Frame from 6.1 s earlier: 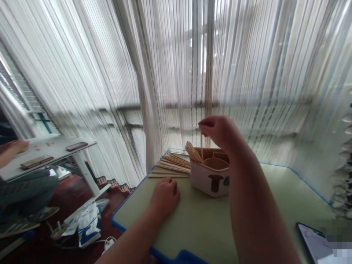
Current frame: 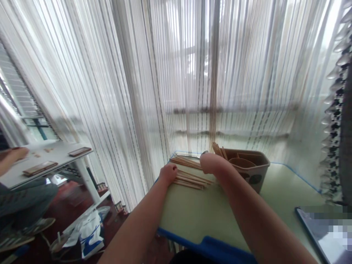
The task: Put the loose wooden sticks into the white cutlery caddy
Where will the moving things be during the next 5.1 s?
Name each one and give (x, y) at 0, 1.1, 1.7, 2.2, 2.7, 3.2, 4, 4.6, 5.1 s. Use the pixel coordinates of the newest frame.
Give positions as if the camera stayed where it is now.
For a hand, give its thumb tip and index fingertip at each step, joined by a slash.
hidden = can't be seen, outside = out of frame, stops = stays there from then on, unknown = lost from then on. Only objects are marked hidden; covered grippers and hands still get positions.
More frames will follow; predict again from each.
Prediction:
white cutlery caddy: (247, 170) (247, 170) (247, 170) (247, 170) (247, 170) (247, 170) (246, 173) (248, 178) (247, 183)
pair of pale wooden sticks: (191, 174) (215, 171) (214, 167) (215, 167) (229, 169) (234, 170) (256, 161) (253, 160) (266, 167)
left hand: (176, 170)/(177, 170) (209, 172)/(210, 175) (196, 165)/(195, 166) (193, 165)/(192, 167) (205, 173)/(203, 170) (207, 174)/(207, 173) (233, 174)/(221, 158) (231, 178)/(229, 167) (222, 180)/(220, 163)
right hand: (204, 171)/(202, 169) (244, 183)/(242, 190) (238, 170)/(234, 168) (238, 172)/(234, 170) (260, 166)/(256, 165) (253, 167)/(249, 169) (260, 164)/(254, 163) (255, 166)/(253, 164) (266, 174)/(283, 159)

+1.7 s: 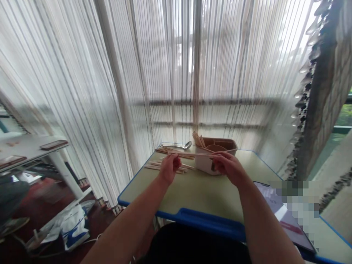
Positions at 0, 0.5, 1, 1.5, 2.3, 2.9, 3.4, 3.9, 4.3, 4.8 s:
white cutlery caddy: (215, 155) (215, 155) (215, 155) (215, 155) (221, 159) (222, 163) (220, 168) stops
pair of pale wooden sticks: (194, 155) (194, 155) (207, 156) (211, 157) (231, 149) (229, 148) (238, 154) stops
pair of pale wooden sticks: hidden hidden hidden hidden hidden hidden hidden (172, 168) (172, 171) (196, 176)
left hand: (178, 154)/(177, 156) (175, 154)/(174, 156) (185, 161)/(185, 158) (188, 162)/(188, 161) (211, 161)/(202, 147) (209, 164)/(209, 155) (200, 167)/(200, 152) (164, 160)/(163, 155) (157, 161)/(160, 158) (167, 164)/(168, 161)
right hand: (215, 157)/(212, 155) (214, 159)/(212, 157) (232, 152)/(230, 152) (227, 153)/(224, 155) (233, 151)/(229, 150) (230, 153)/(228, 152) (237, 159)/(251, 145) (181, 183)/(178, 174) (186, 181)/(183, 179) (220, 181)/(223, 172)

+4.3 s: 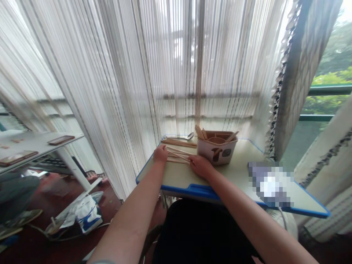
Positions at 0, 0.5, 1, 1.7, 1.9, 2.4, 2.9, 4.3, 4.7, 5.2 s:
pair of pale wooden sticks: (232, 136) (232, 136) (232, 136) (232, 136) (232, 136) (232, 136) hidden (232, 138) (237, 127) (231, 128)
pair of pale wooden sticks: (179, 155) (199, 156) (201, 159) (205, 167) (202, 166) (209, 153) (211, 119) (233, 173) stops
left hand: (165, 148)/(166, 146) (173, 149)/(174, 148) (173, 148)/(172, 146) (172, 148)/(171, 147) stops
right hand: (191, 161)/(188, 160) (218, 155)/(220, 149) (225, 162)/(224, 158) (219, 171)/(219, 165) (211, 171)/(209, 167) (221, 167)/(216, 167) (221, 133)/(218, 133) (236, 135)/(234, 136) (258, 116)/(254, 116) (258, 121)/(256, 123)

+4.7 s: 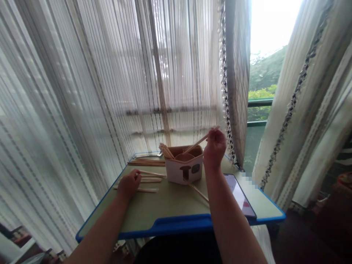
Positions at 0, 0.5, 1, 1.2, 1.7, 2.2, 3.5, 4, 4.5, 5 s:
pair of pale wooden sticks: (198, 143) (192, 145) (196, 151) (197, 158) (191, 194) (187, 197) (230, 154) (184, 137) (190, 148) (195, 150)
pair of pale wooden sticks: (200, 194) (200, 194) (200, 194) (200, 194) (200, 194) (200, 194) (232, 160) (186, 136) (191, 148) (192, 150)
left hand: (140, 174)/(140, 173) (139, 174)/(140, 173) (139, 174)/(139, 173) (139, 174)/(139, 173) (139, 175)/(139, 174) (140, 175)/(140, 174) (139, 175)/(140, 175) (139, 174)/(140, 174) (139, 176)/(140, 175) (133, 171)/(131, 166)
right hand: (212, 131)/(210, 131) (212, 136)/(212, 138) (218, 142)/(218, 146) (219, 151)/(221, 153) (210, 201)/(209, 191) (206, 211)/(209, 213) (216, 164)/(214, 168) (182, 143)/(182, 148) (188, 154)/(187, 154) (170, 167)/(169, 159)

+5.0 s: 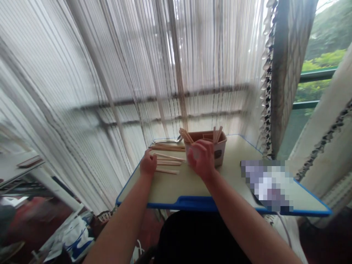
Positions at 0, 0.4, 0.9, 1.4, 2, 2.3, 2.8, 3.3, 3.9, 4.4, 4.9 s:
pair of pale wooden sticks: (171, 157) (166, 157) (164, 159) (168, 156) (171, 153) (172, 152) (175, 150) (175, 150) (174, 154) (173, 166) (208, 119)
left hand: (154, 154)/(152, 149) (155, 159)/(152, 157) (154, 159)/(150, 154) (155, 159)/(159, 155) (152, 157)/(156, 158) (153, 157)/(157, 158) (153, 156)/(153, 152) (156, 157)/(153, 156) (155, 156)/(156, 154) (161, 159)/(163, 158) (165, 158)/(165, 159)
right hand: (191, 150)/(190, 143) (179, 164)/(179, 158) (177, 163)/(178, 167) (179, 161)/(178, 156) (185, 154)/(189, 145) (186, 153)/(189, 145) (197, 149)/(200, 147) (202, 148)/(207, 145) (196, 156)/(197, 155) (191, 183)/(187, 179) (206, 135)/(203, 135)

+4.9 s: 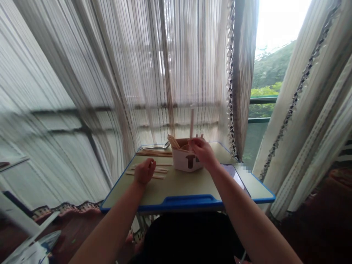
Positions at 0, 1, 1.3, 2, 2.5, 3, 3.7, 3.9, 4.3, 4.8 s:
pair of pale wooden sticks: (192, 128) (188, 144) (182, 145) (194, 140) (198, 143) stops
pair of pale wooden sticks: hidden hidden hidden hidden hidden hidden (155, 167) (155, 167) (154, 169) (145, 153)
left hand: (154, 163)/(153, 163) (156, 162)/(154, 160) (156, 162)/(154, 160) (156, 162)/(154, 164) (155, 162)/(153, 164) (153, 161)/(152, 165) (145, 166)/(142, 166) (144, 167)/(142, 167) (143, 167)/(140, 166) (139, 167)/(137, 166)
right hand: (190, 141)/(188, 142) (188, 138)/(188, 138) (181, 139)/(182, 138) (192, 138)/(193, 127) (197, 137)/(200, 136) (202, 138)/(199, 137) (165, 172)/(163, 172) (165, 171)/(162, 168) (164, 168)/(164, 170) (154, 163)/(153, 165)

